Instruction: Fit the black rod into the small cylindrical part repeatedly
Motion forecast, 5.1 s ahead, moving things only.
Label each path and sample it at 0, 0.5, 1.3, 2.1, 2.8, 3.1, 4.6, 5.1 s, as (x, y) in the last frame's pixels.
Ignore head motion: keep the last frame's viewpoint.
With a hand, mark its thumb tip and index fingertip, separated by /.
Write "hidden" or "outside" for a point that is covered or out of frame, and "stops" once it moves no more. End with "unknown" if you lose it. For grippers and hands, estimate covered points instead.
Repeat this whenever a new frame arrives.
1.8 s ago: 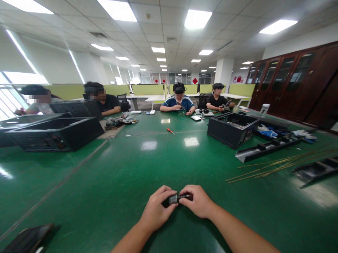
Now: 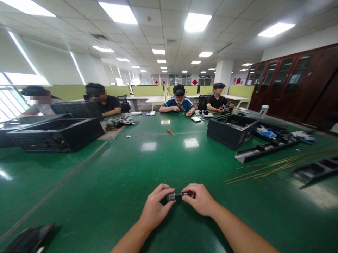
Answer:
black rod with cylindrical metal part: (173, 196) (172, 195) (171, 194) (153, 178) (77, 207) (83, 206) (83, 206) (141, 197)
left hand: (172, 199)/(176, 191) (172, 198)/(175, 190) (171, 196)/(174, 188) (157, 180)/(155, 175) (86, 200)/(82, 204) (118, 197)/(115, 182) unknown
right hand: (183, 198)/(181, 196) (184, 197)/(181, 195) (185, 195)/(183, 193) (186, 195)/(184, 192) (185, 196)/(183, 192) (180, 192)/(177, 193) (182, 189)/(175, 195) (180, 198)/(175, 195)

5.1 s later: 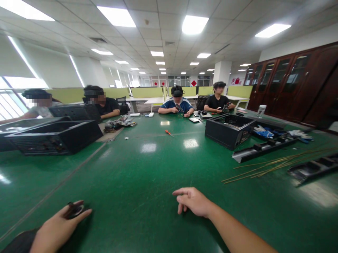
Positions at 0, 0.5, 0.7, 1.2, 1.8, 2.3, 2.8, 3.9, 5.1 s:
black rod with cylindrical metal part: (136, 198) (163, 194) (174, 196) (172, 198) (173, 198) (172, 199) (172, 198) (171, 198) (169, 196)
right hand: (176, 199)/(171, 196) (177, 203)/(178, 180) (179, 201)/(179, 180) (178, 202)/(175, 199) (178, 201)/(176, 201) (178, 201)/(176, 201) (178, 200)/(177, 200) (179, 199)/(178, 199) (181, 197)/(180, 197)

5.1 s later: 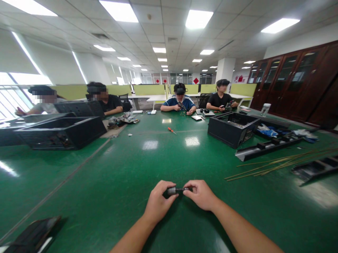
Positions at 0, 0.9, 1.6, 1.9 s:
black rod with cylindrical metal part: (173, 190) (172, 189) (171, 189) (127, 177)
left hand: (175, 194)/(175, 187) (174, 192)/(174, 185) (173, 192)/(173, 185) (131, 180)/(128, 176)
right hand: (184, 192)/(183, 192) (185, 191)/(185, 190) (187, 190)/(186, 189) (191, 184)/(190, 183)

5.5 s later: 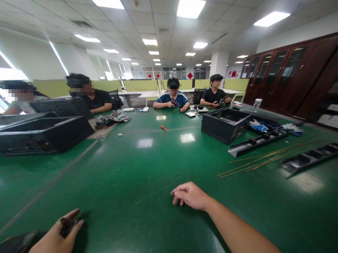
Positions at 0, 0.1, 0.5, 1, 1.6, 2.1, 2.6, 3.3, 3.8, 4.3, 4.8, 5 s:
black rod with cylindrical metal part: hidden (94, 212) (166, 188) (166, 191) (168, 194) (168, 192) (168, 192) (168, 192) stops
right hand: (174, 194)/(170, 197) (174, 196)/(169, 192) (178, 197)/(178, 176) (177, 195)/(175, 186) (176, 196)/(174, 193) (177, 195)/(174, 193) (177, 194)/(175, 192) (178, 194)/(177, 191) (179, 193)/(177, 190) (180, 192)/(179, 189) stops

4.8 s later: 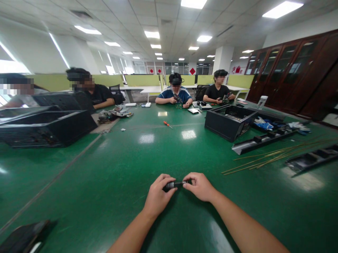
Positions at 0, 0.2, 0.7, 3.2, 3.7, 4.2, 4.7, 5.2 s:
black rod with cylindrical metal part: (172, 185) (172, 185) (171, 184) (78, 209) (78, 209) (136, 194) (169, 185) (172, 189)
right hand: (184, 186)/(183, 184) (184, 185)/(183, 183) (185, 184)/(184, 182) (177, 188)/(175, 192) (177, 191)/(174, 193) (175, 196)/(173, 195) (182, 187)/(183, 168) (178, 194)/(176, 183)

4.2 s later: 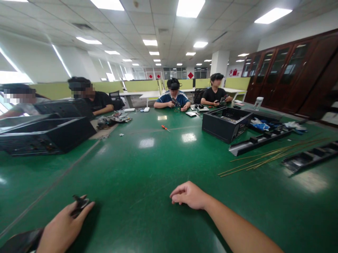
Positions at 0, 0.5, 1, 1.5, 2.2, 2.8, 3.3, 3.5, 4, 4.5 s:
black rod with cylindrical metal part: (132, 198) (166, 188) (168, 192) stops
right hand: (171, 200)/(170, 198) (179, 190)/(180, 171) (175, 197)/(172, 186) (174, 197)/(171, 194) (175, 196)/(172, 194) (175, 195)/(173, 194) (176, 195)/(173, 193) stops

